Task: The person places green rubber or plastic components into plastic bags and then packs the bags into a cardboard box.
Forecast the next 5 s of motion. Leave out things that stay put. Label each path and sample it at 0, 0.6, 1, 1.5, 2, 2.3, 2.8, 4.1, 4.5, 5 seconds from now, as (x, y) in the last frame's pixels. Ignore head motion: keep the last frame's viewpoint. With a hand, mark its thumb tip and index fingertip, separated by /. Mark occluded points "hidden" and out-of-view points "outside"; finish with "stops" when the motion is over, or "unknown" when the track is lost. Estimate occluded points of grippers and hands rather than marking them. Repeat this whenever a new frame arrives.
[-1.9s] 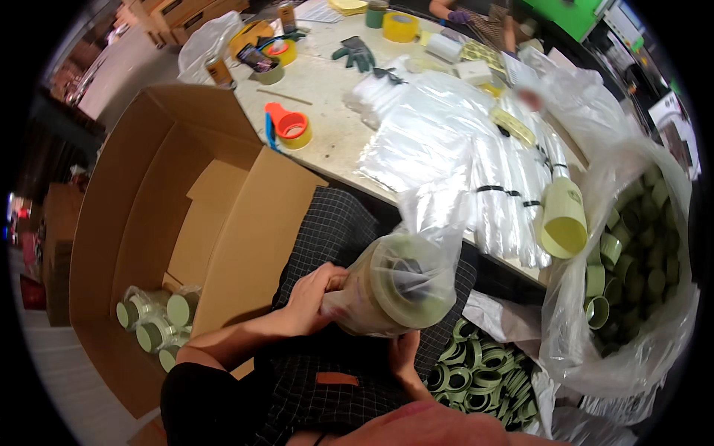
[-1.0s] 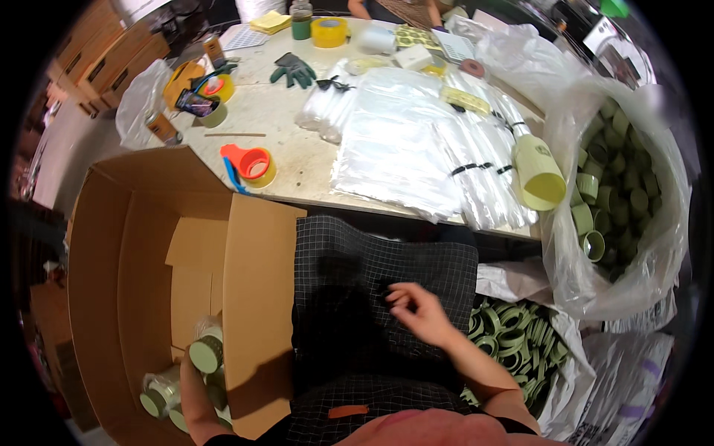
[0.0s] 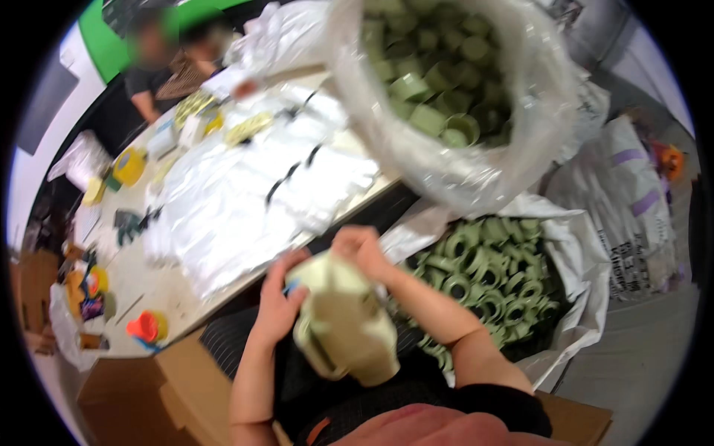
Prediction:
pale green thermos body with handle: (344, 318) (299, 323) (287, 346) (230, 338) (259, 334) (257, 313) (242, 318) (314, 325) (316, 327) (314, 338)
green cup-shaped cap: hidden (435, 153) (331, 317) (317, 286) (336, 320) (333, 297) (327, 308) (307, 389) (306, 388) (307, 396)
green base ring: hidden hidden hidden hidden hidden hidden hidden hidden (392, 283) (382, 263)
left hand: (303, 283)/(300, 259) (245, 346)/(253, 335) (249, 347)/(260, 336) (191, 358)/(191, 345) (213, 323)/(222, 320) (243, 359)/(226, 354) (213, 362)/(192, 346) (283, 352)/(269, 333) (285, 348)/(279, 326) (294, 357)/(287, 334)
right hand: (336, 244)/(337, 242) (427, 157)/(450, 142) (342, 333)/(316, 286) (409, 200)/(382, 177) (343, 351)/(333, 294) (346, 270)/(320, 275) (328, 286)/(302, 294) (402, 294)/(412, 289) (403, 269)/(395, 264) (389, 256)/(379, 251)

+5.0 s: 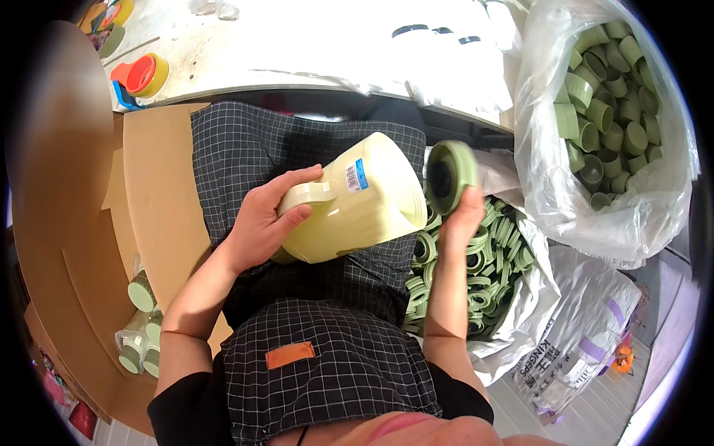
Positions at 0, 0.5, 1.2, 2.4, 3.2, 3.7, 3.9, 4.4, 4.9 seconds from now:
pale green thermos body with handle: (351, 201) (335, 214) (351, 204) (346, 216) (346, 216) (310, 151) (171, 173) (156, 230) (154, 232)
green cup-shaped cap: (282, 256) hidden hidden (273, 246) (273, 246) (242, 257) (230, 262) (147, 239) (154, 249)
green base ring: (451, 177) (404, 190) (409, 173) (408, 189) (408, 189) (321, 98) (108, 115) hidden hidden
clear plastic bag: hidden hidden hidden (389, 83) (406, 102) (324, 131) (177, 151) (156, 223) (154, 227)
left hand: (311, 207)/(317, 172) (306, 212)/(314, 179) (332, 253)/(328, 199) (416, 105)/(417, 116) (380, 125)/(371, 111) (283, 218)/(262, 196) (188, 236)/(154, 215) (126, 244)/(124, 246) (140, 246)/(141, 254)
right hand: (476, 184)/(459, 166) (394, 248)/(399, 189) (411, 192)/(410, 155) (402, 112)/(412, 113) (452, 165)/(459, 160) (320, 225)/(322, 189) (257, 266)/(233, 200) (283, 265)/(263, 244) (263, 234)/(248, 216)

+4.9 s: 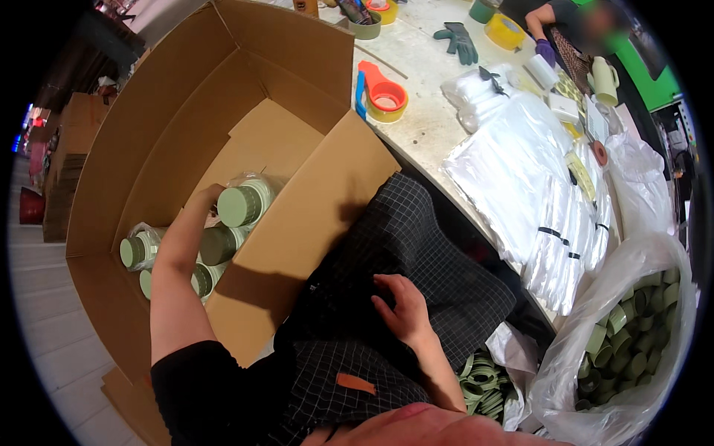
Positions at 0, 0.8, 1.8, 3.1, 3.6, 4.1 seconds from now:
left hand: (235, 194)/(226, 199) (356, 299)/(376, 296) (346, 295)/(365, 293) (341, 290)/(362, 291) stops
right hand: (378, 297)/(380, 277) (402, 260)/(412, 238) (389, 266)/(403, 239) (384, 265)/(396, 238) stops

